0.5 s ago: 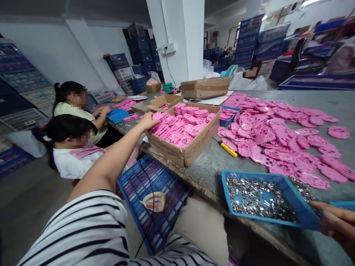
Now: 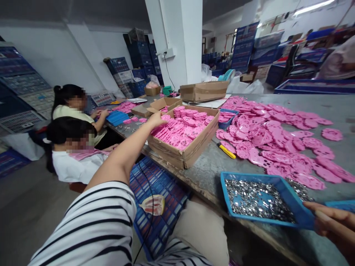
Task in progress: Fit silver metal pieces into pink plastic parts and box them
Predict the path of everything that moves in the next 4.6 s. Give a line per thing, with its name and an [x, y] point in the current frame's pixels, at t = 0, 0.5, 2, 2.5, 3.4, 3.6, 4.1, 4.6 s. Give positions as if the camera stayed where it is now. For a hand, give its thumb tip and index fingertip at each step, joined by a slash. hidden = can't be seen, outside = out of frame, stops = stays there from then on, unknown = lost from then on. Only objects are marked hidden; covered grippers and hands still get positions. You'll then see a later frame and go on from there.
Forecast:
pink plastic part: hidden hidden [307, 224] [251, 187] [294, 226] [303, 209] [273, 198] [268, 206]
blue tray with many metal pieces: [263, 200] [263, 200] [271, 210] [228, 184] [224, 178] stops
left hand: [166, 123]/[162, 117] [169, 122]/[168, 120] [301, 237]/[325, 218] [245, 198]/[261, 184] [273, 224]/[329, 215] [292, 218]/[300, 181] [279, 198]/[283, 195] [275, 207]/[274, 203]

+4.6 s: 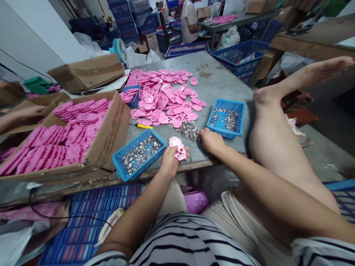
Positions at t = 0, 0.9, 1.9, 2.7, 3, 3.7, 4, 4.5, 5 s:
pink plastic part: [177, 148] [178, 148] [184, 139] [180, 140] [179, 140] [179, 139] [182, 137] [181, 140] [183, 141]
left hand: [180, 145]/[180, 143] [180, 145]/[180, 143] [193, 140]/[187, 134] [190, 141]/[185, 137] [189, 139]/[184, 135] [190, 138]/[182, 135] [179, 132]/[186, 129] [193, 147]/[181, 132] [196, 149]/[183, 133]
right hand: [204, 137]/[200, 136] [196, 143]/[195, 143] [197, 138]/[194, 140] [190, 140]/[188, 142] [190, 139]/[188, 141] [189, 141]/[190, 143] [190, 134]/[194, 138] [190, 138]/[194, 143] [190, 139]/[194, 143]

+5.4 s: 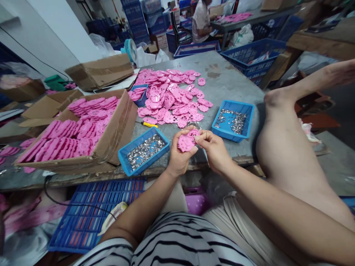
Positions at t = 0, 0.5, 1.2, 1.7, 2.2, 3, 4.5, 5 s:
pink plastic part: [188, 140] [189, 140] [184, 138] [179, 140] [180, 143] [183, 148] [186, 138] [186, 142]
blue tray with fewer metal pieces: [233, 120] [233, 120] [233, 120] [233, 120] [233, 120] [229, 124] [229, 127] [229, 127]
small silver metal piece: hidden hidden hidden hidden hidden hidden [199, 134] [194, 140]
left hand: [200, 149]/[188, 134] [200, 146]/[189, 134] [190, 143]/[181, 125] [183, 145]/[177, 128] [184, 148]/[178, 136] [190, 150]/[186, 143] [201, 138]/[190, 132] [197, 141]/[189, 133]
right hand: [194, 138]/[200, 144] [193, 137]/[198, 141] [202, 128]/[205, 131] [202, 138]/[203, 140] [211, 128]/[208, 128] [215, 130]/[213, 129] [198, 133]/[199, 138] [192, 139]/[195, 139]

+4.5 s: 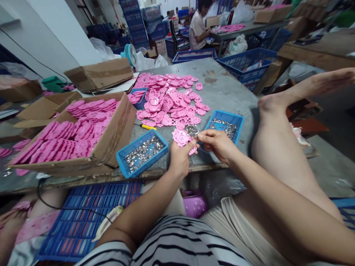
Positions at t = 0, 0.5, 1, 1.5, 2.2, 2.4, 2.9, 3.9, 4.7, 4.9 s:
small silver metal piece: [196, 137] [191, 142] [191, 143] [191, 142] [193, 143] [192, 142] [191, 143] [191, 144] [190, 142] [193, 140]
left hand: [199, 140]/[188, 134] [195, 143]/[187, 135] [194, 145]/[186, 138] [194, 144]/[186, 137] [198, 140]/[187, 138] [197, 142]/[186, 137] [197, 147]/[190, 141] [192, 143]/[182, 139] [192, 141]/[184, 139] [192, 140]/[183, 138]
right hand: [195, 135]/[196, 140] [190, 141]/[192, 141] [191, 142]/[192, 146] [189, 143]/[193, 145] [190, 141]/[194, 144] [192, 142]/[193, 144] [198, 148]/[185, 142] [192, 143]/[194, 145] [188, 140]/[194, 144] [192, 137]/[196, 142]

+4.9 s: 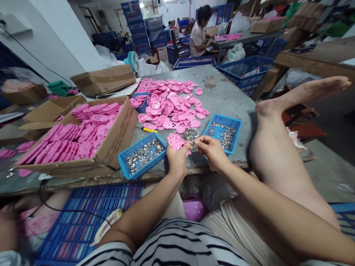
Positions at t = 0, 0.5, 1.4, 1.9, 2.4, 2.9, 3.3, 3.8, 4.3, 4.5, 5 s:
pink plastic part: [177, 143] [180, 143] [190, 148] [190, 148] [189, 146] [185, 145] [150, 140] [166, 142] [148, 137] [140, 142] [153, 144]
blue tray with many metal pieces: [143, 155] [143, 155] [143, 155] [143, 155] [143, 155] [143, 155] [142, 156] [150, 152] [170, 152] [168, 152] [171, 153]
left hand: [191, 142]/[183, 140] [194, 142]/[185, 140] [192, 138]/[195, 140] [192, 138]/[197, 139] [198, 149]/[195, 140] [193, 150]/[190, 141] [158, 144]/[153, 135] [170, 145]/[169, 138] [154, 138]/[152, 133] [144, 142]/[142, 137] [157, 146]/[155, 140]
right hand: [191, 140]/[195, 145] [193, 142]/[195, 147] [193, 147]/[197, 152] [193, 147]/[198, 152] [192, 146]/[194, 149] [195, 139]/[196, 142] [193, 139]/[195, 143] [188, 141]/[191, 145] [179, 147]/[175, 145] [178, 148]/[174, 148] [177, 143]/[174, 145]

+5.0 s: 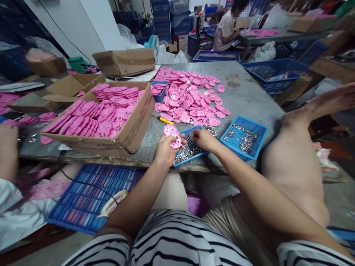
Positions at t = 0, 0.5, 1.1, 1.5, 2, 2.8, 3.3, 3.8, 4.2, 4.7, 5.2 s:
pink plastic part: [173, 136] [174, 136] [179, 134] [181, 133] [181, 131] [180, 133] [178, 132] [179, 132] [182, 130] stops
small silver metal piece: hidden [191, 137] [192, 136] [191, 137] [191, 136] [189, 132] [191, 133] [192, 133] [194, 129] [192, 130] hidden
left hand: [177, 138]/[176, 132] [178, 139]/[177, 132] [188, 140]/[181, 131] [194, 135]/[183, 129] [194, 135]/[183, 129] [194, 134]/[185, 130] [188, 135]/[183, 130] [195, 133]/[183, 130] [179, 122]/[187, 123] [187, 131]/[183, 114] [189, 132]/[178, 112]
right hand: [194, 139]/[190, 140] [188, 142]/[194, 138] [190, 136]/[194, 136] [189, 135]/[193, 134] [191, 137]/[193, 133] [193, 134]/[186, 133] [191, 138]/[181, 134] [189, 129]/[195, 134] [190, 127]/[198, 135] [192, 131]/[195, 136] [192, 130]/[195, 136]

